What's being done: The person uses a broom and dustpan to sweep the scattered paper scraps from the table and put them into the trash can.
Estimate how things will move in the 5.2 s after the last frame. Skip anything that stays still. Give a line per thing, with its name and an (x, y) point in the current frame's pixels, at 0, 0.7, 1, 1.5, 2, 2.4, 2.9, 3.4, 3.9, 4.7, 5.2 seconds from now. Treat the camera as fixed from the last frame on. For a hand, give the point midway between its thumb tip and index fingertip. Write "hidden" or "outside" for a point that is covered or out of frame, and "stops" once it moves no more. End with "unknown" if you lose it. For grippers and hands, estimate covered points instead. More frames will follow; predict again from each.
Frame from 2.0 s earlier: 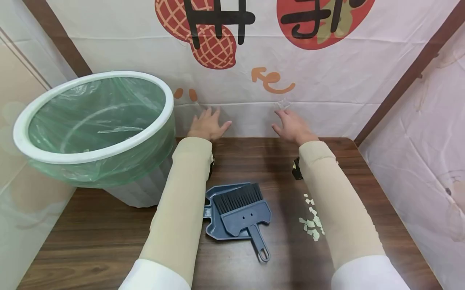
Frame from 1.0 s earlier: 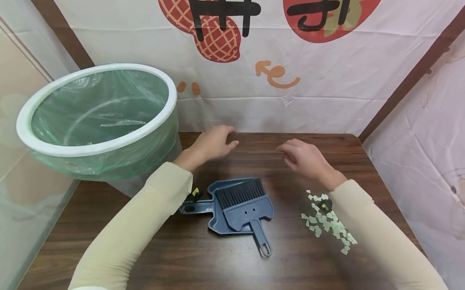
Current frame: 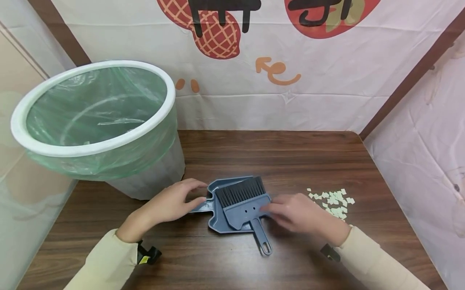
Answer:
blue-gray hand brush: (248, 209) (249, 210) (248, 210) (248, 210) (247, 205) (245, 199) (242, 196) (245, 183) (270, 181) (320, 188) (336, 192)
left hand: (197, 193) (195, 205) stops
right hand: (257, 212) (249, 230) (249, 232) (245, 236) (238, 228) (235, 217) (231, 209) (239, 181) (266, 162) (311, 169) (325, 172)

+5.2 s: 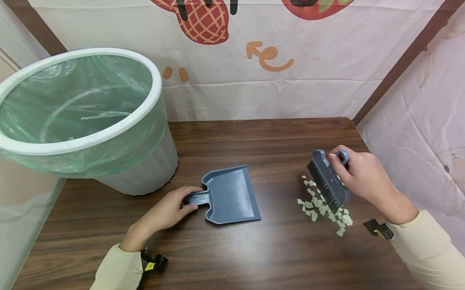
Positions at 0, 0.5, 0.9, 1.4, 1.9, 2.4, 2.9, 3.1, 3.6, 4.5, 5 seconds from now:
blue-gray hand brush: (331, 178) (334, 185) (332, 186) (330, 189) (319, 189) (305, 189) (302, 175) (306, 178) (309, 204) (303, 191) (294, 158)
pale green paper scraps: (323, 206) (323, 206) (322, 205) (321, 205) (315, 206) (300, 205) (294, 202) (294, 202) (294, 192) (293, 183) (292, 191)
right hand: (320, 158) (323, 163) (319, 167) (317, 171) (305, 176) (294, 173) (294, 163) (298, 168) (303, 190) (300, 180) (295, 158)

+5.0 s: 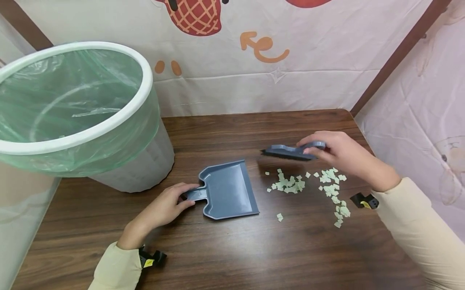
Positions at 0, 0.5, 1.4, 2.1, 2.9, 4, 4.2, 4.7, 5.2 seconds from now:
blue-gray hand brush: (291, 151) (287, 167) (296, 193) (298, 205) (297, 178) (296, 184) (293, 180) (283, 172) (293, 178)
pale green paper scraps: (289, 184) (289, 184) (271, 192) (282, 193) (275, 192) (280, 191) (273, 192) stops
right hand: (292, 151) (287, 168) (297, 184) (291, 191) (293, 165) (288, 171) (285, 164) (278, 174) (286, 173)

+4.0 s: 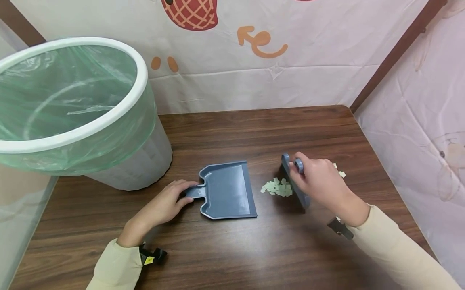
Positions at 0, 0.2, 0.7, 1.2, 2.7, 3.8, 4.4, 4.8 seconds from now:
blue-gray hand brush: (294, 181) (291, 177) (281, 169) (291, 175) (244, 184) (257, 176) (255, 186) (251, 183)
pale green paper scraps: (278, 188) (271, 189) (273, 188) (273, 189) hidden (220, 198) stops
right hand: (286, 167) (283, 161) (276, 171) (284, 170) (229, 180) (250, 160) (240, 171) (242, 168)

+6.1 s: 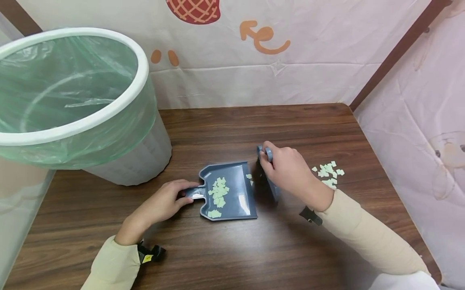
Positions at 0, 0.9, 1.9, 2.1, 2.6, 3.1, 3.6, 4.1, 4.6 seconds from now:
blue-gray hand brush: (267, 172) (266, 175) (276, 167) (283, 165) (268, 174) (262, 180) (272, 186) (239, 183) (260, 172)
right hand: (255, 156) (257, 158) (265, 148) (267, 147) (256, 172) (257, 183) (252, 174) (227, 176) (248, 158)

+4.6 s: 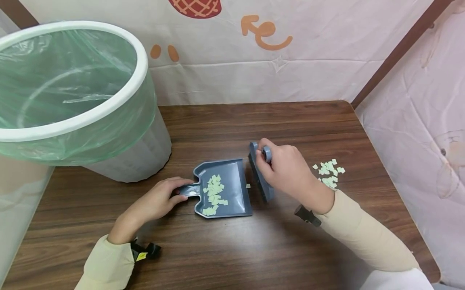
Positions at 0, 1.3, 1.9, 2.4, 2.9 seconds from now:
blue-gray hand brush: (261, 170) (291, 168) (296, 181) stops
left hand: (182, 189) (181, 190) (181, 190) (180, 188) (171, 181)
right hand: (249, 156) (288, 150) (292, 163) stops

